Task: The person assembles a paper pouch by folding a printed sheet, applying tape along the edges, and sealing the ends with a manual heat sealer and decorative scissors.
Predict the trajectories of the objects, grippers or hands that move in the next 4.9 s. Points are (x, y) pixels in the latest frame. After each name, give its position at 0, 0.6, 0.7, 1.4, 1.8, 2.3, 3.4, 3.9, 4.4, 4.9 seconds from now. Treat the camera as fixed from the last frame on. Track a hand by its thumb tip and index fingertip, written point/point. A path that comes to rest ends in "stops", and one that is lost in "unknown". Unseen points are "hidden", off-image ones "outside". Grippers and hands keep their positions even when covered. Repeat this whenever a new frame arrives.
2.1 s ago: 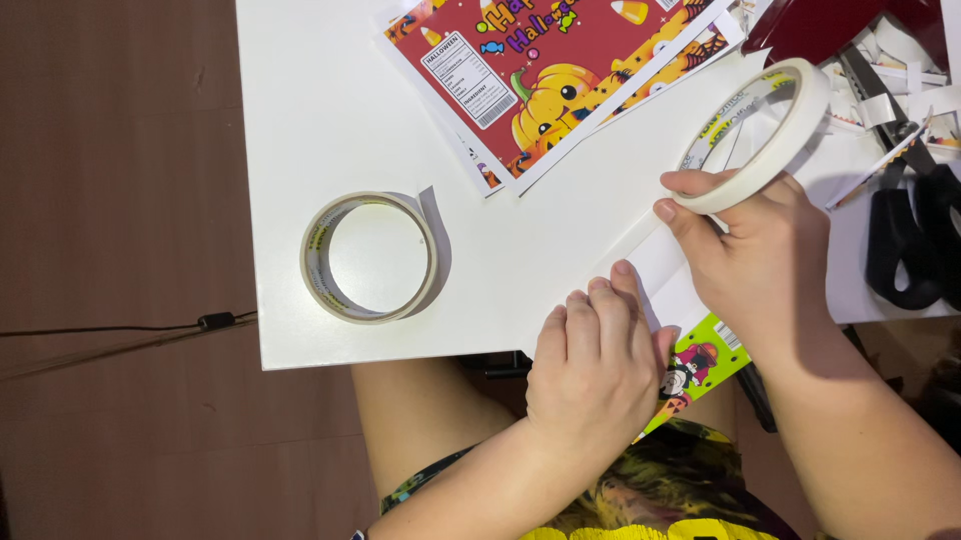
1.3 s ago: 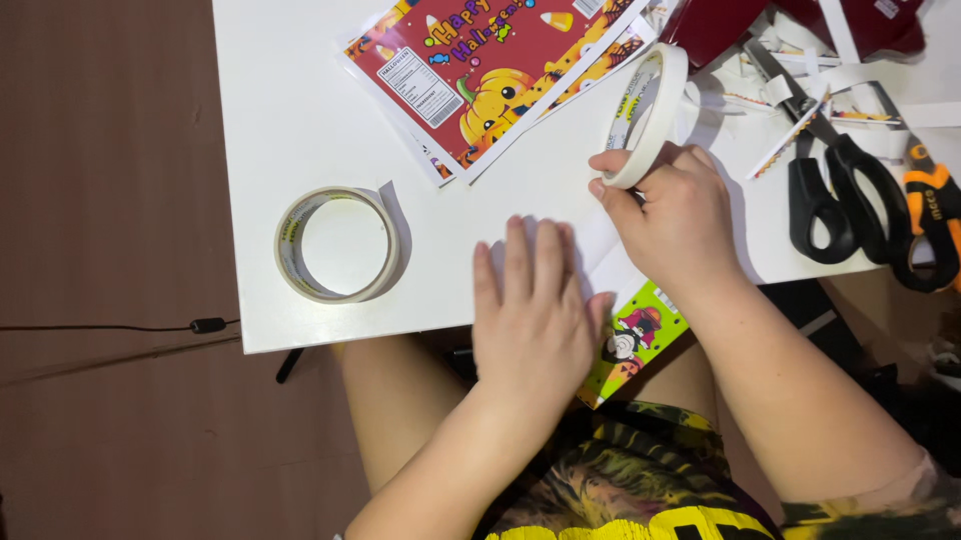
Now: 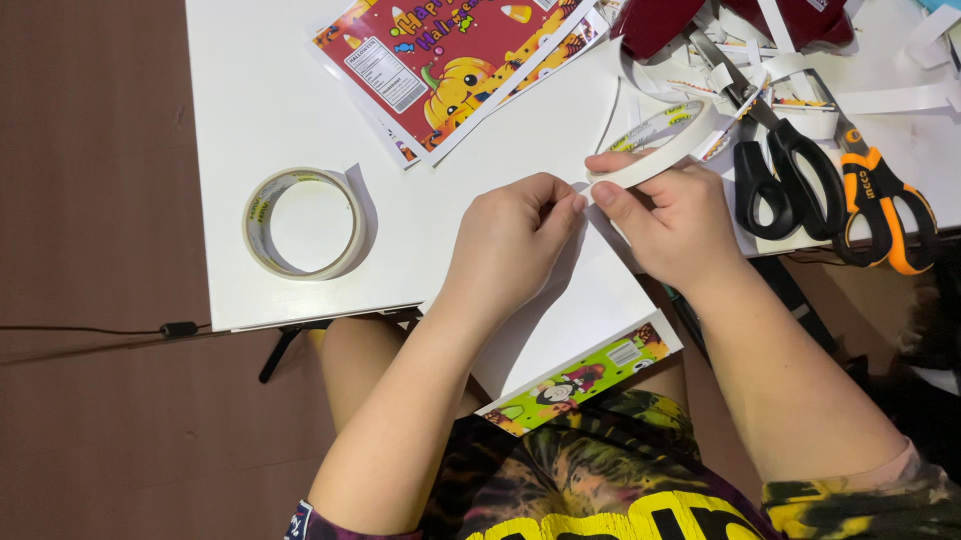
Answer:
narrow white double-sided tape roll: (655, 145) (634, 140) (624, 144) stops
green Halloween printed sheet: (563, 307) (561, 304) (558, 301) (547, 297) (543, 295) (538, 299) (526, 310) (526, 313) (527, 311) (539, 313)
orange and black scissors: (871, 187) (871, 187) (871, 187) (903, 212) (675, 335) (647, 312) (626, 304) (626, 305) (626, 303) (674, 297)
left hand: (572, 197)/(573, 214) (575, 216)/(573, 201) (574, 216)/(582, 203) (554, 219)/(559, 207) (551, 213)/(560, 207) (554, 216)/(551, 204) (548, 214)/(541, 189) (548, 215)/(542, 191) (550, 215)/(544, 194) (548, 254)/(574, 223)
right hand: (595, 184)/(591, 169) (624, 162)/(649, 152) (790, 166)/(793, 154) (864, 286)/(944, 224) (702, 396)/(673, 319) (677, 361)/(643, 302) (648, 357)/(631, 298) (647, 357)/(629, 297) (645, 355)/(629, 295) (692, 335)/(672, 274)

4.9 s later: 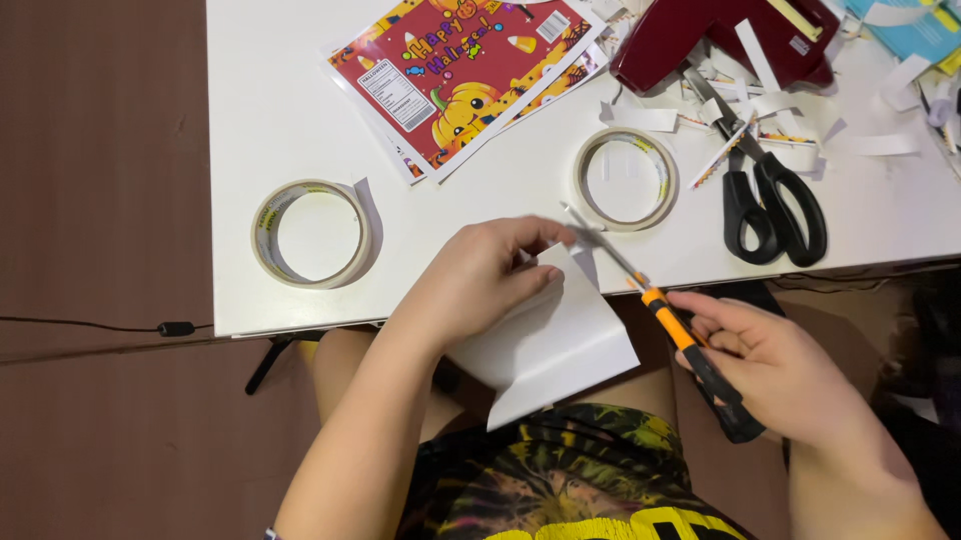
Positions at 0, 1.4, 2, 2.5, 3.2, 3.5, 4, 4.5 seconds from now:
green Halloween printed sheet: (541, 330) (526, 334) (509, 302) (504, 195) (481, 235) (462, 257) (461, 266) (474, 263)
orange and black scissors: (668, 318) (795, 216) stops
left hand: (550, 273)/(575, 244) (588, 262)/(601, 164) (442, 252)/(421, 130) (498, 315)/(447, 238) (466, 358)/(443, 340) (430, 363)/(355, 310) (468, 382)/(434, 345) (464, 343)/(485, 348)
right hand: (684, 356)/(666, 296) (605, 262)/(606, 266) (631, 235)/(626, 245) (634, 168)/(622, 172) (626, 175)/(617, 181) (575, 228)/(617, 183) (481, 330)/(477, 314) (476, 365)/(478, 335)

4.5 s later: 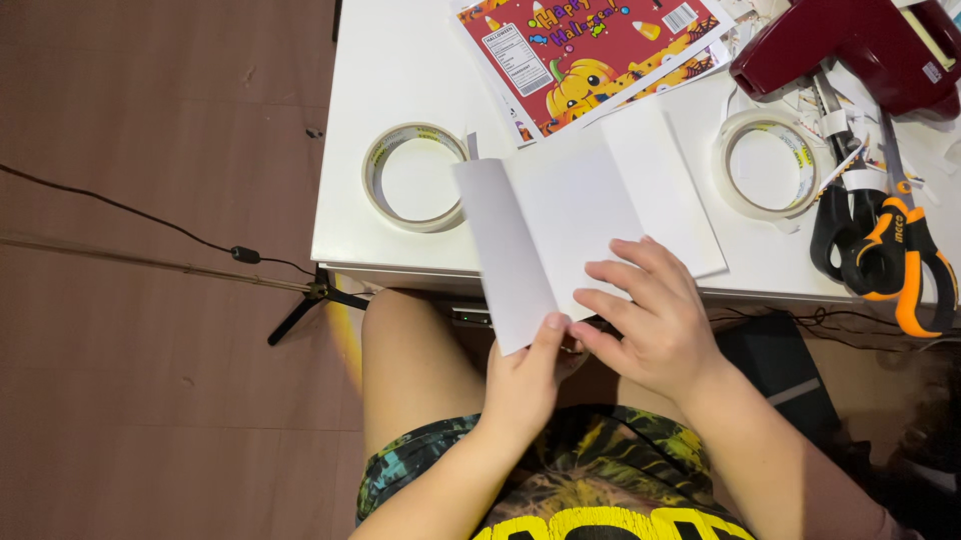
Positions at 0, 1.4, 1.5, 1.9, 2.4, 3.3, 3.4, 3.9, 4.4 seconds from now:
green Halloween printed sheet: (581, 225) (578, 244) (579, 242) (582, 240) (581, 226) (593, 203) (595, 197) (626, 193) (630, 185)
white tape backing strip: hidden hidden hidden hidden (778, 243) outside stops
left hand: (553, 303)/(567, 314) (588, 351)/(597, 335) (586, 350)/(593, 333) (587, 351)/(588, 331) (545, 321)/(547, 311) (548, 297)/(532, 303) (553, 298)/(537, 281) (563, 283)/(571, 259) (572, 290)/(577, 259)
right hand: (570, 323)/(578, 294) (616, 340)/(610, 341) (615, 338)/(610, 342) (625, 330)/(622, 336) (842, 235)/(840, 233) (594, 254)/(564, 258) (594, 249)/(562, 251) (632, 232)/(648, 158) (652, 261)/(670, 202)

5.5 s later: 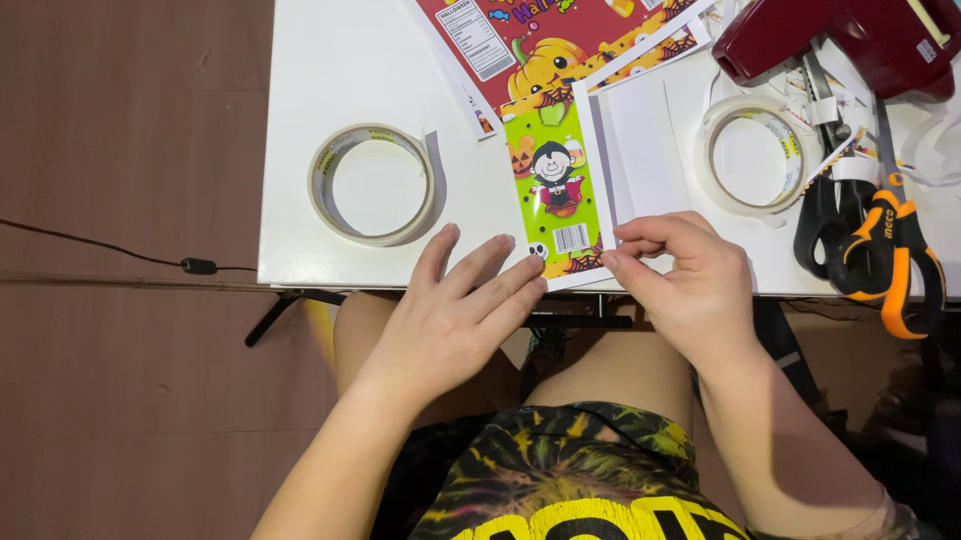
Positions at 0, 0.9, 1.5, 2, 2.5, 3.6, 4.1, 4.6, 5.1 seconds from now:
green Halloween printed sheet: (598, 180) (609, 167) (609, 183) (608, 186) (609, 185) (607, 197) (604, 195) (599, 192) (599, 189)
wide beige tape roll: (371, 185) (371, 185) (371, 185) (371, 185) (371, 185) (412, 195) (346, 158) stops
left hand: (525, 298)/(542, 280) (525, 298)/(541, 279) (516, 261)/(539, 215) (502, 171)/(511, 137) (506, 138)/(506, 100) (559, 221)/(563, 207) (604, 266)/(615, 249) (680, 316)/(685, 279) (676, 318)/(685, 280)
right hand: (615, 255)/(620, 233) (575, 285)/(571, 276) (559, 306)/(556, 288) (567, 300)/(562, 290) (567, 300)/(560, 290) (703, 243)/(702, 238) (691, 256)/(692, 252) stops

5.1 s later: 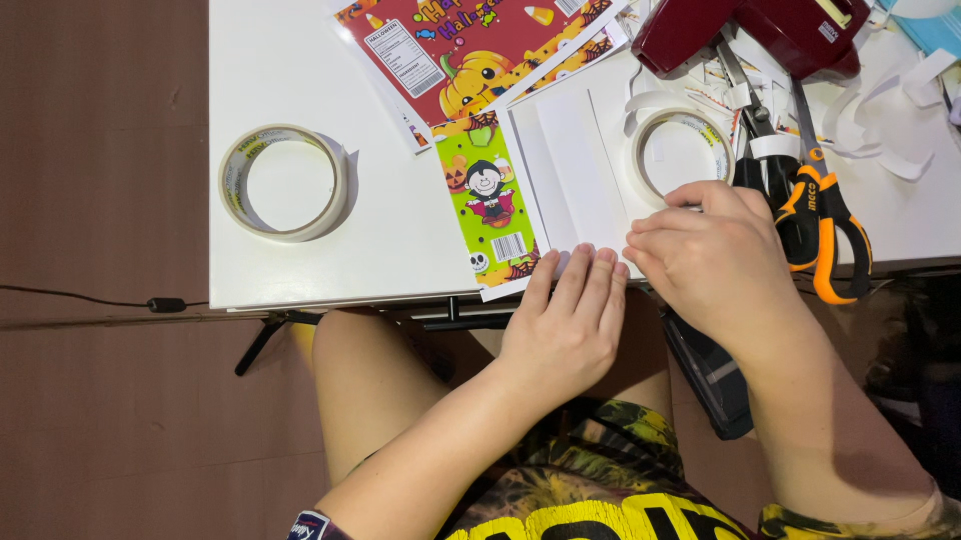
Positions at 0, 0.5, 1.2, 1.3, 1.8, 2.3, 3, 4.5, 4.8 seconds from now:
green Halloween printed sheet: (533, 189) (532, 192) (534, 191) (535, 192) (532, 191) (539, 211) (540, 219) (541, 184) (524, 190)
stack of red Halloween pumpkin sheets: (478, 42) (478, 42) (478, 42) (478, 42) (478, 42) (478, 42) (478, 42) (478, 42) (462, 15)
white tape backing strip: hidden hidden hidden hidden hidden (648, 231) outside hidden hidden
left hand: (614, 306)/(621, 268) (608, 305)/(622, 269) (605, 305)/(620, 270) (605, 305)/(621, 269) (603, 304)/(621, 270) (585, 331)/(605, 307) (576, 351)/(588, 295) (509, 251)/(503, 192) (506, 210)/(468, 116)
right hand: (633, 242)/(634, 245) (636, 239)/(635, 244) (640, 237)/(642, 240) (635, 240)/(635, 241) (626, 246)/(642, 253) (690, 192)/(687, 198) (958, 82)/outside (649, 182)/(630, 174) (627, 204)/(619, 180)

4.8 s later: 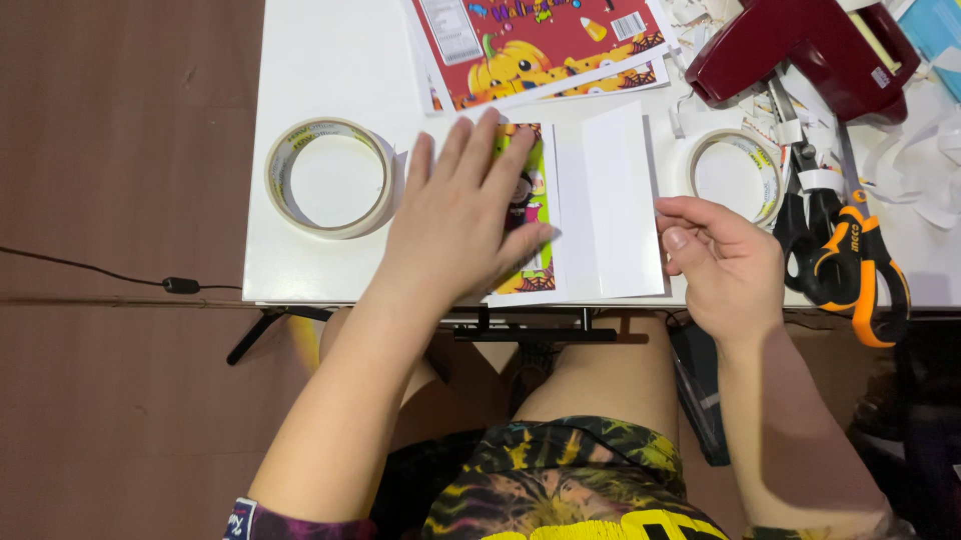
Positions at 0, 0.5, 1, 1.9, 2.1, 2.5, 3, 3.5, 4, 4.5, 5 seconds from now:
green Halloween printed sheet: (571, 207) (567, 216) (558, 213) (539, 211) stops
left hand: (554, 226)/(525, 129) (536, 267)/(528, 190) (539, 258)/(528, 184) (536, 266)/(530, 178) (536, 267)/(553, 191) (538, 267)/(553, 206) (538, 267)/(549, 207) (537, 266)/(543, 202) stops
right hand: (672, 230)/(664, 205) (658, 232)/(653, 198) (641, 236)/(630, 198) (584, 277)/(579, 224) (583, 277)/(577, 226) (582, 280)/(572, 235) (579, 280)/(570, 236) (578, 279)/(570, 236) (579, 279)/(571, 235) (581, 250)/(560, 207) (569, 179)/(556, 130)

